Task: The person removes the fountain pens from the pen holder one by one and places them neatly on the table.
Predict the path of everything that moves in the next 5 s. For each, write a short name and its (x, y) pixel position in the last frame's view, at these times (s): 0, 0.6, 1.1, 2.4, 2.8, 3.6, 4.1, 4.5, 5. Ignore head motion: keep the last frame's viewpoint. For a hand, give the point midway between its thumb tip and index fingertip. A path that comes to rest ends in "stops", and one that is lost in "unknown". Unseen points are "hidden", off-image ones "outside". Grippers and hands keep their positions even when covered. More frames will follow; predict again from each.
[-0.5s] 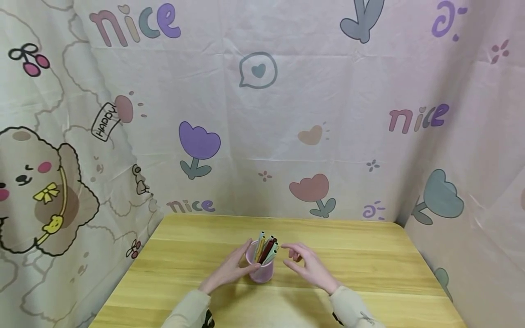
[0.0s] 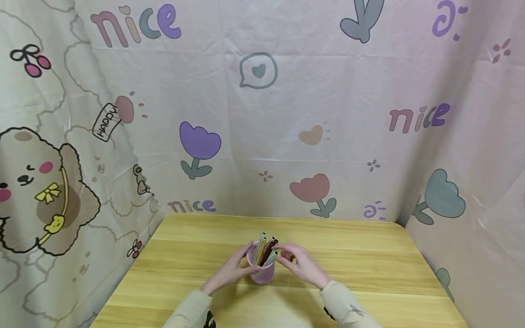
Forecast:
mint green fountain pen: (271, 256) (271, 258) (273, 258) (293, 247) (302, 242) (311, 247) (312, 253) (310, 260) (305, 268)
right hand: (270, 257) (267, 263) (269, 262) (305, 243) (316, 239) (326, 238) (309, 247) (306, 251) (299, 264)

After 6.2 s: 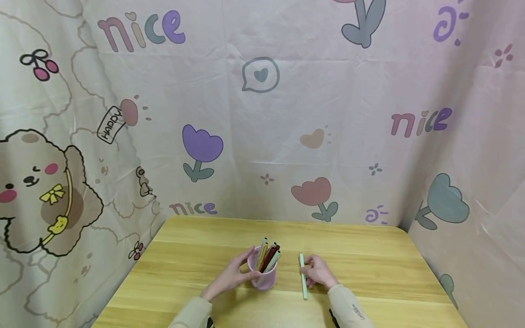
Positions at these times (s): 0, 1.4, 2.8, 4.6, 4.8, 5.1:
right hand: (298, 271) (298, 270) (300, 268) (277, 262) stops

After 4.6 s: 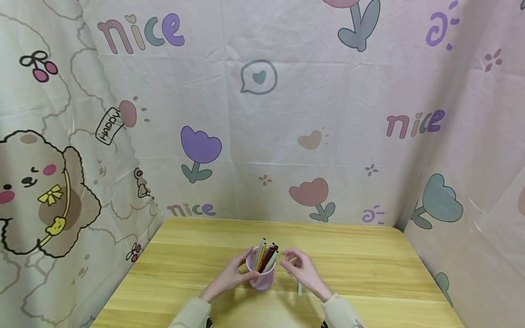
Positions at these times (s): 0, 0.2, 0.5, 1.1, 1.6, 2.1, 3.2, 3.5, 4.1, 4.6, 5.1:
mint green fountain pen: (271, 262) (271, 262) (271, 262) (270, 263) (270, 264) (272, 263) (284, 257) (287, 256) (298, 252) (303, 249) (307, 249)
right hand: (276, 262) (275, 262) (274, 261) (271, 260) (269, 261) (270, 260) (289, 254) (294, 252) (307, 247) stops

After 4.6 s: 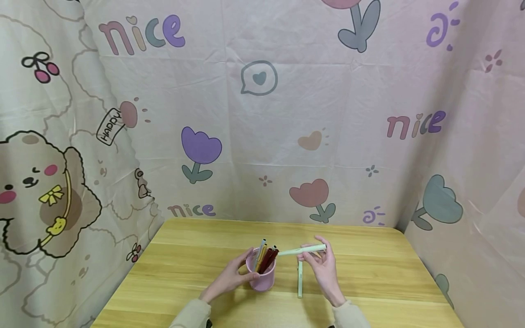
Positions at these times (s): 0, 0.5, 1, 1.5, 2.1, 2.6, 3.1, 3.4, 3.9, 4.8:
mint green fountain pen: (303, 250) (307, 250) (313, 252) (316, 258) (313, 269) (311, 272) (308, 273) stops
right hand: (304, 247) (305, 246) (307, 246) (311, 250) (310, 265) (306, 273) stops

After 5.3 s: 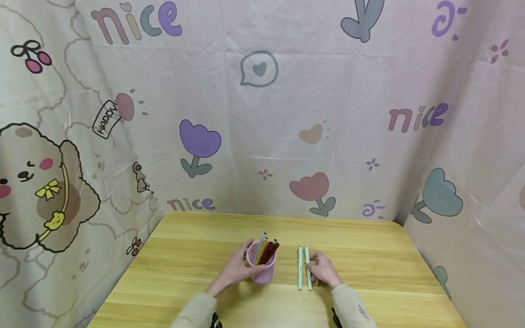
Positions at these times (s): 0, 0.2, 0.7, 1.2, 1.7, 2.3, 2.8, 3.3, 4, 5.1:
mint green fountain pen: (308, 268) (310, 268) (315, 280) stops
right hand: (303, 265) (304, 265) (305, 262) (302, 257) (295, 256) (280, 253) (275, 252) (270, 253) (269, 252) (274, 249)

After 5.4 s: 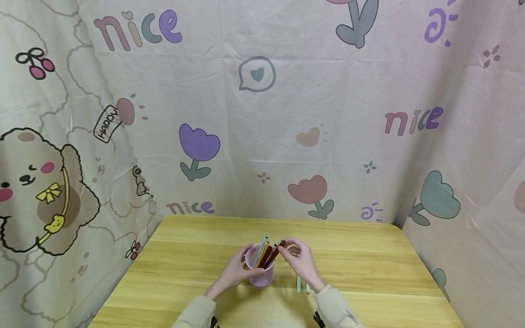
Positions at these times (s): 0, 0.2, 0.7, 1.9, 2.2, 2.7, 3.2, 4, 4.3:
dark red fountain pen: (274, 253) (276, 253) (279, 250) (298, 248) (303, 249) (314, 249) (323, 252) (322, 264) (320, 268)
right hand: (274, 250) (277, 249) (281, 246) (306, 239) (309, 241) (313, 244) (318, 248) (317, 263) (314, 267)

